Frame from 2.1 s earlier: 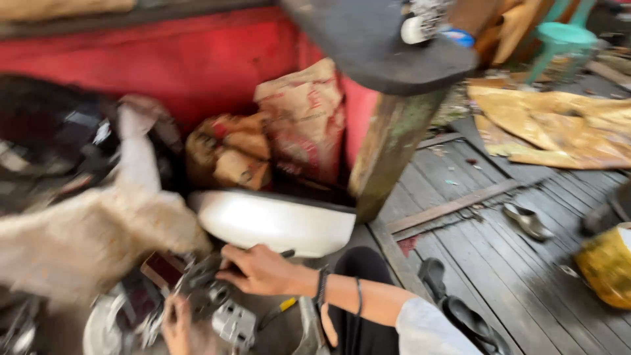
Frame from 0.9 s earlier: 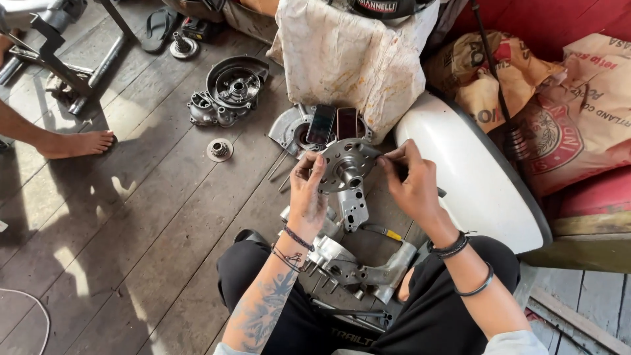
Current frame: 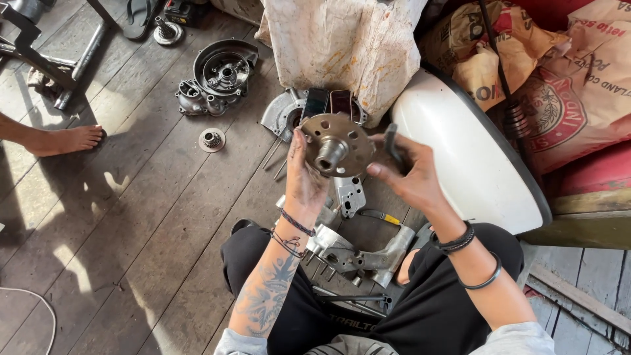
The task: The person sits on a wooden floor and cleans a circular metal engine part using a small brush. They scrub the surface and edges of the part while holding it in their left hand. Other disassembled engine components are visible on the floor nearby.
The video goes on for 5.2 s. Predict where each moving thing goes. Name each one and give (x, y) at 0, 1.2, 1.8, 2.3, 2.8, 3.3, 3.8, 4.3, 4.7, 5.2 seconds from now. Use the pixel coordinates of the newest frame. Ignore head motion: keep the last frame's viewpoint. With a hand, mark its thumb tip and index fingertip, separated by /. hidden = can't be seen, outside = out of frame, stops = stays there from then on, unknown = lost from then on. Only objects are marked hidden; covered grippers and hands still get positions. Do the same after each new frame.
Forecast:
round perforated metal disc with shaft: (335, 145) (346, 146) (346, 150) (334, 154) (329, 155) (345, 155) (349, 156) (352, 157) (342, 155) (345, 154)
small black brush: (394, 150) (385, 149) (391, 138) (381, 139) (376, 143) (385, 146) (390, 142) (393, 146) (374, 157) (374, 157)
left hand: (300, 132)/(318, 124) (354, 162)/(339, 135) (360, 166)/(345, 141) (352, 168)/(334, 137) (346, 168)/(329, 140) (344, 155)/(341, 152) (334, 144)/(338, 140) (335, 144)/(338, 139) (330, 142)/(332, 139) (331, 139)/(333, 137)
right hand: (363, 165)/(373, 147) (375, 144)/(384, 148) (380, 145)/(388, 149) (374, 142)/(381, 144) (364, 147)/(374, 151) (372, 150)/(384, 152) (380, 146)/(389, 150) (383, 150)/(393, 153) (370, 158)/(381, 159) (368, 155)/(378, 157)

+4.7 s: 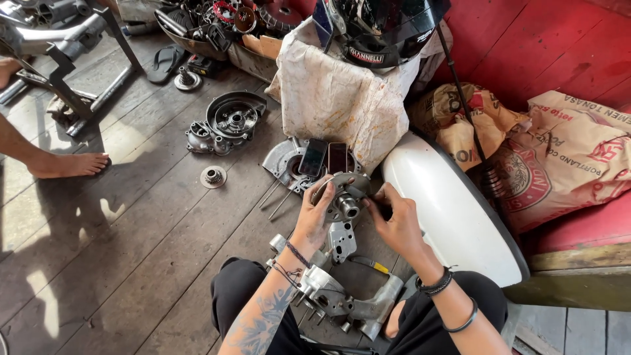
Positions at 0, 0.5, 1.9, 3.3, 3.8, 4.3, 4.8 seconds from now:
round perforated metal disc with shaft: (342, 196) (344, 196) (345, 197) (341, 189) (322, 187) (319, 185) (339, 191)
small black brush: (371, 200) (370, 199) (377, 196) (379, 183) (354, 213) (342, 222) (353, 212)
left hand: (333, 184)/(334, 182) (334, 182)/(335, 180) (331, 182)/(333, 180) (299, 173)/(337, 154) (288, 174)/(319, 157) (291, 172)/(316, 160) (302, 176)/(340, 164)
right hand: (367, 201)/(376, 202) (366, 198)/(374, 200) (372, 193)/(379, 196) (385, 188)/(382, 183) (356, 216)/(354, 207) (351, 224)/(344, 216) (360, 218)/(357, 209)

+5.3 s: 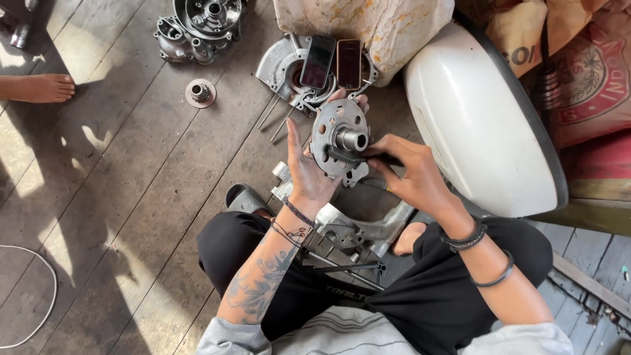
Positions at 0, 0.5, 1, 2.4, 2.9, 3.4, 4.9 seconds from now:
round perforated metal disc with shaft: (339, 138) (345, 143) (334, 139) (292, 128) (302, 132) (329, 134) (349, 156)
small black brush: (363, 157) (372, 168) (357, 183) (418, 106) (366, 138) (371, 130) (379, 148)
left hand: (284, 120)/(343, 91) (285, 121)/(350, 92) (281, 117)/(340, 87) (221, 121)/(279, 74) (263, 119)/(287, 82) (301, 110)/(328, 99) (328, 114)/(342, 120)
right hand: (364, 168)/(362, 161) (376, 176)/(376, 174) (359, 183)/(360, 178) (420, 114)/(424, 112) (367, 146)/(367, 126) (370, 143)/(370, 139) (371, 164)/(369, 159)

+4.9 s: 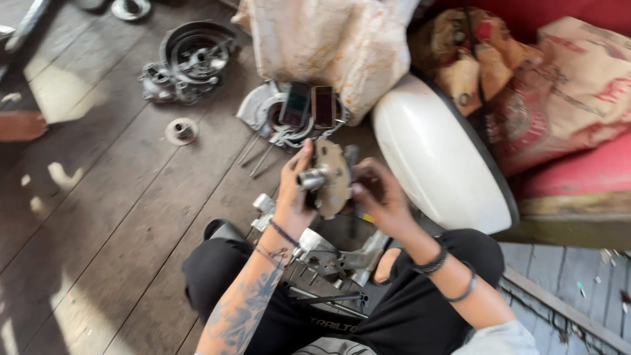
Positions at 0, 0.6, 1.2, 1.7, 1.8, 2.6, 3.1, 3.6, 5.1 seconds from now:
round perforated metal disc with shaft: (330, 178) (318, 165) (316, 174) (312, 169) (310, 171) (311, 169) (304, 165) (306, 166) (310, 165)
small black brush: (357, 170) (355, 170) (343, 182) (336, 191) (333, 192) (346, 175) (335, 190) (335, 197) (340, 189)
left hand: (311, 142)/(323, 148) (288, 147)/(306, 139) (314, 144)/(339, 129) (296, 138)/(318, 126) (300, 140)/(317, 128) (304, 141)/(317, 126) (298, 142)/(308, 123) (303, 142)/(310, 121) (308, 140)/(315, 124)
right hand: (351, 184)/(349, 179) (347, 174)/(342, 173) (338, 185)/(339, 179) (334, 196)/(337, 192) (333, 198)/(336, 192) (338, 192)/(340, 188) (333, 201)/(335, 192) (330, 201)/(333, 196) (327, 205)/(331, 203)

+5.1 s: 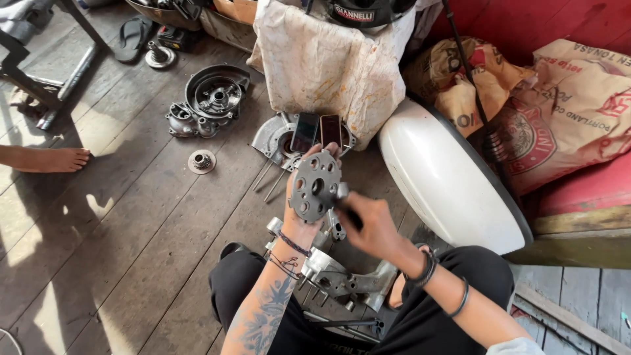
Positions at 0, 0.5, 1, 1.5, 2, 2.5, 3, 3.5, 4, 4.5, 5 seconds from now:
small black brush: (343, 207) (344, 203) (331, 226) (344, 201) (328, 228) (341, 198) (328, 225) (343, 194) (338, 206) (337, 205) (347, 195)
right hand: (332, 223)/(335, 221) (335, 214)/(337, 212) (327, 226)/(330, 226) (333, 213)/(336, 212) (327, 227)/(328, 226) (333, 212)/(334, 211) (326, 227)/(327, 225) (338, 205)/(339, 202) (333, 213)/(334, 213) (334, 210)/(334, 209) (343, 203)/(342, 205)

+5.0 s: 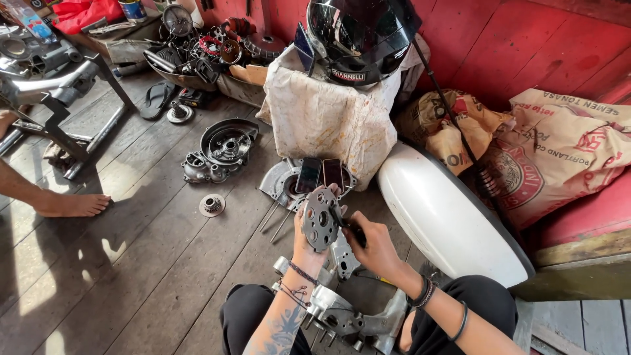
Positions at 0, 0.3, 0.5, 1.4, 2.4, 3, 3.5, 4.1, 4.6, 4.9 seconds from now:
round perforated metal disc with shaft: (320, 218) (320, 215) (318, 216) (320, 216) (322, 219) (321, 219) (321, 219) (322, 218) (314, 218) (308, 217)
small black brush: (348, 226) (347, 228) (342, 246) (351, 230) (346, 237) (353, 226) (350, 234) (351, 218) (332, 222) (324, 230)
right hand: (344, 234)/(344, 235) (344, 234)/(348, 232) (338, 248)/(337, 249) (346, 234)/(344, 232) (342, 242)/(344, 241) (347, 232)/(349, 231) (345, 238)/(347, 239) (341, 227)/(345, 228) (324, 225)/(325, 227) (317, 230)/(318, 231)

